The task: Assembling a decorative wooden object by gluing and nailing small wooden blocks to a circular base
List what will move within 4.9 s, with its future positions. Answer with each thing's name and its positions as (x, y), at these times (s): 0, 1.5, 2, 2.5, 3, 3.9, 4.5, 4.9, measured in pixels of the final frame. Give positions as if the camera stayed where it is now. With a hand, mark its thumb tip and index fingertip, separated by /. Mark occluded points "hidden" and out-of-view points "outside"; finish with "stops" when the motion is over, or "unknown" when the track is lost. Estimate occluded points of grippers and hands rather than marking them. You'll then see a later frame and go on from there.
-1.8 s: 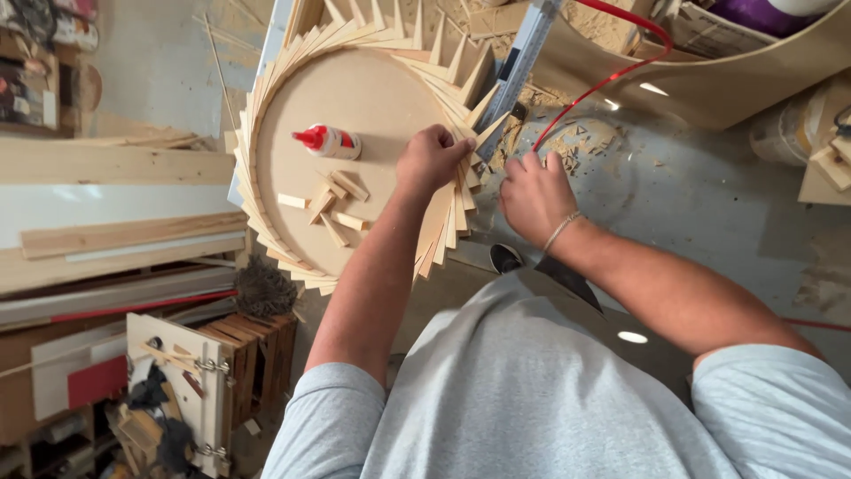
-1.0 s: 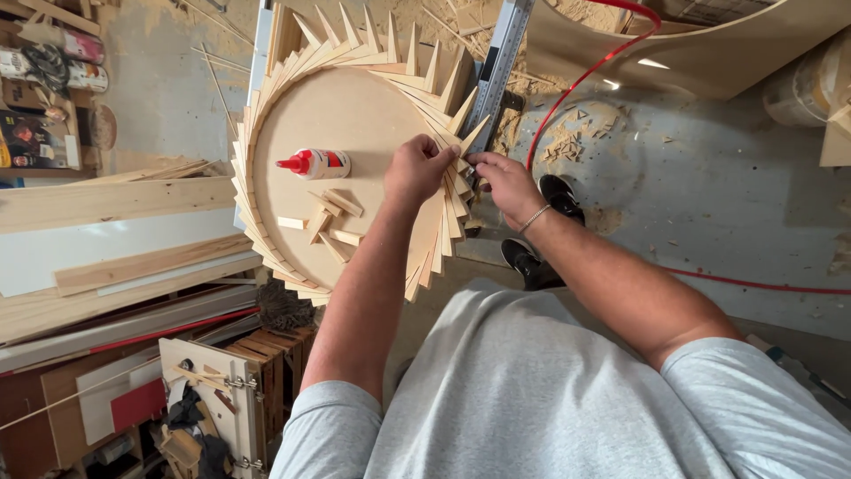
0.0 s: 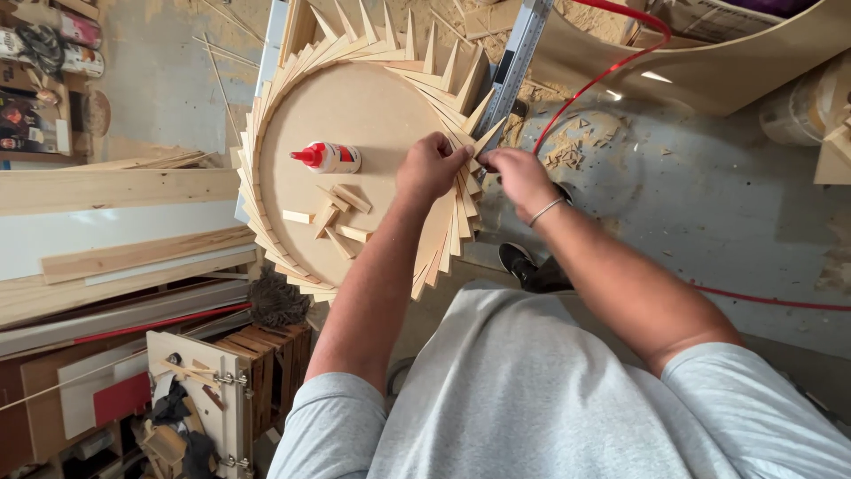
teal pneumatic nail gun: hidden outside outside outside outside outside outside (564, 208)
pointed wooden wedge: (487, 137) (480, 140) (476, 143) (472, 147) (472, 145) (467, 127) (474, 125) (486, 133)
right hand: (488, 157)/(481, 153) (499, 195)/(488, 192) (484, 215)/(486, 209) (506, 223)/(512, 210) (512, 166)/(525, 167) outside (561, 18)/outside (547, 206)/(559, 192)

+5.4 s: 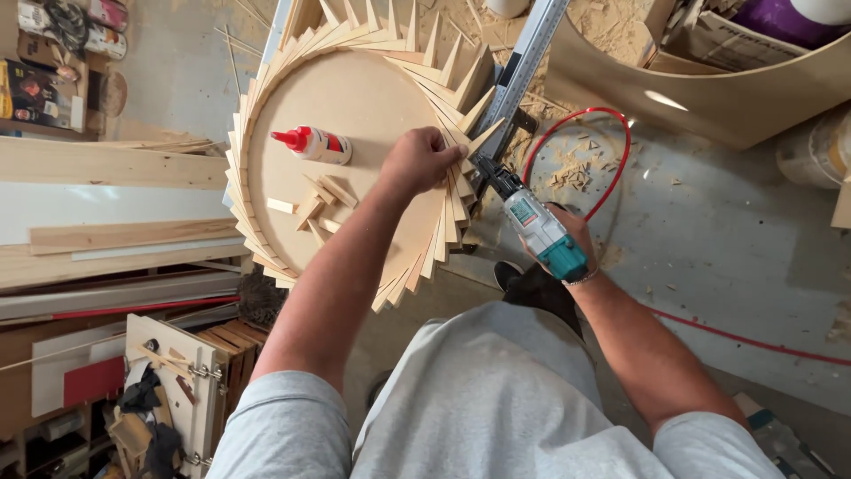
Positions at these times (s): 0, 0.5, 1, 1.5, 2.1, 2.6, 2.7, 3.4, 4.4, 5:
white glue bottle with red cap: (318, 145) (318, 145) (318, 145) (318, 145) (318, 145) (318, 145) (318, 145) (319, 137) (698, 136) (582, 156)
teal pneumatic nail gun: (536, 224) (535, 221) (581, 207) outside outside outside outside outside stops
left hand: (461, 151)/(440, 162) (463, 150)/(442, 163) (460, 149)/(443, 160) (465, 145)/(443, 157) (444, 123)/(438, 148) (374, 200)/(360, 204) (363, 202)/(348, 205) (372, 219)/(346, 214) (337, 212)/(297, 196) (394, 213)/(364, 181)
right hand: (522, 229)/(527, 217) (520, 231)/(530, 205) (559, 221)/(576, 199) outside outside outside outside (317, 169)/(319, 133) (747, 126)/(715, 106) (577, 159)/(590, 140)

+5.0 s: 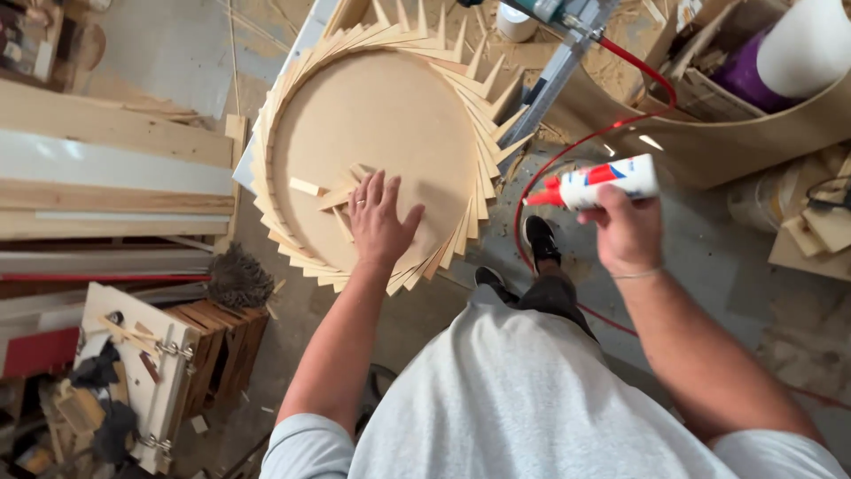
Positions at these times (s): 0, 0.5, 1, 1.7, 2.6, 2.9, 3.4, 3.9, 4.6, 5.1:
white glue bottle with red cap: (601, 184) (570, 218) (548, 203) (547, 204) (517, 248) (520, 248) (523, 249) (525, 248) (531, 237) (544, 223)
left hand: (422, 211)/(398, 179) (453, 187)/(423, 151) stops
right hand: (597, 186)/(607, 171) (561, 228)/(581, 202) (554, 206)/(561, 195) (552, 206)/(560, 197) (521, 268)/(512, 256) (523, 268)/(517, 258) (524, 266)/(519, 258) (526, 262)/(520, 257) (521, 248)/(523, 221) (530, 233)/(554, 207)

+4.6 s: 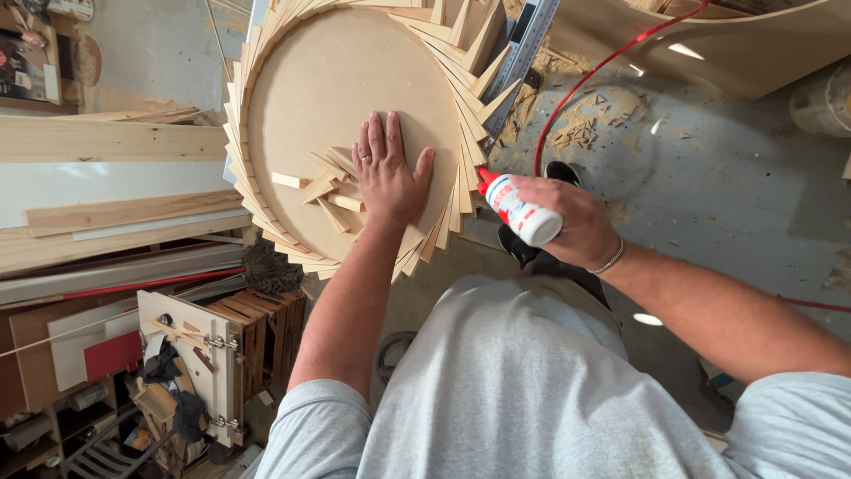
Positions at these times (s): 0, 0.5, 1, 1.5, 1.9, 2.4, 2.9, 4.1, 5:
white glue bottle with red cap: (521, 209) (537, 188) (534, 187) (552, 153) (549, 151) (541, 164) (537, 171) (563, 152) (563, 184)
right hand: (512, 222)/(509, 192) (523, 202)/(547, 166) (515, 201)/(539, 167) (550, 165)/(572, 135) (546, 164)/(566, 136) (523, 179)/(553, 145) (519, 186)/(550, 151) (572, 160)/(570, 150) (567, 191)/(577, 172)

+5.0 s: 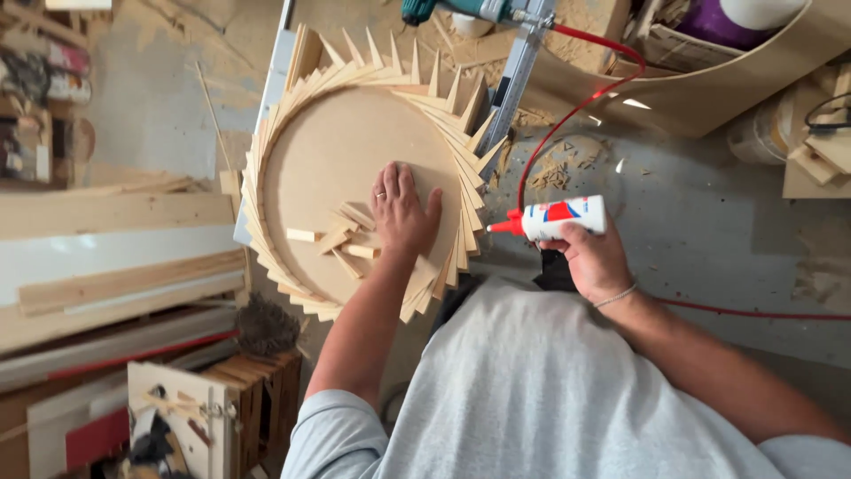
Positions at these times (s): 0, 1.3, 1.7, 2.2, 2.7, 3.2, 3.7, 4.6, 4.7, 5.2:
white glue bottle with red cap: (556, 218) (528, 240) (524, 238) (521, 258) (515, 267) (496, 277) (493, 281) (488, 288) (490, 288) (515, 280)
right hand: (561, 223)/(566, 207) (533, 238)/(541, 232) (530, 237)/(538, 230) (514, 265)/(534, 252) (506, 275)/(529, 267) (490, 283)/(509, 282) (485, 285)/(505, 286) (470, 287)/(504, 281) (474, 285)/(506, 280) (519, 287)/(524, 282)

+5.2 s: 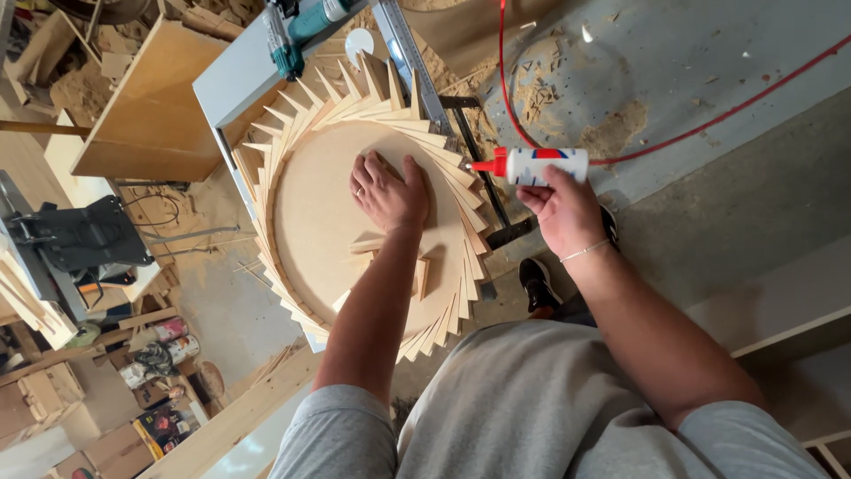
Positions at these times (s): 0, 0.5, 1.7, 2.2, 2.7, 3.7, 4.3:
white glue bottle with red cap: (539, 166) (538, 192) (538, 191) (540, 194) (535, 196) (555, 212) (524, 241)
right hand: (547, 167)/(550, 161) (540, 202)/(553, 183) (537, 201)/(552, 183) (538, 205)/(557, 184) (532, 208)/(553, 186) (559, 222)/(568, 201) (509, 254)/(536, 220)

